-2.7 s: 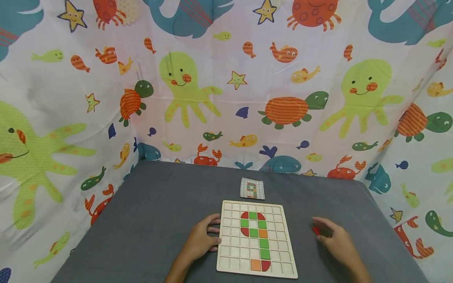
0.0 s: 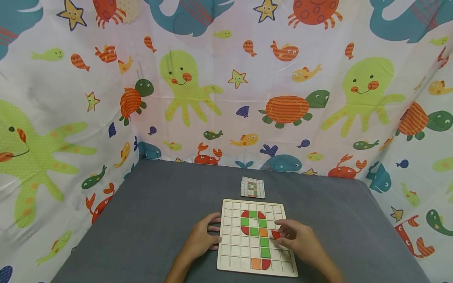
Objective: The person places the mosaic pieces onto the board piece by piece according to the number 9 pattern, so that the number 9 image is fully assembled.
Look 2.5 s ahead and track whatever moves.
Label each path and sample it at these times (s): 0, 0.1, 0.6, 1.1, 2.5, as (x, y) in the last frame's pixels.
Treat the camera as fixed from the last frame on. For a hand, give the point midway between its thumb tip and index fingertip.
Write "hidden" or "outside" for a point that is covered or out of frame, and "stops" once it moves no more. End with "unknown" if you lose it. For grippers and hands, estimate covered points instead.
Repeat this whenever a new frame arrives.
red quarter-circle mosaic piece: (276, 234) (271, 237) (256, 246) (247, 255) (246, 261)
right hand: (276, 231) (272, 233) (255, 241) (247, 249) (242, 256)

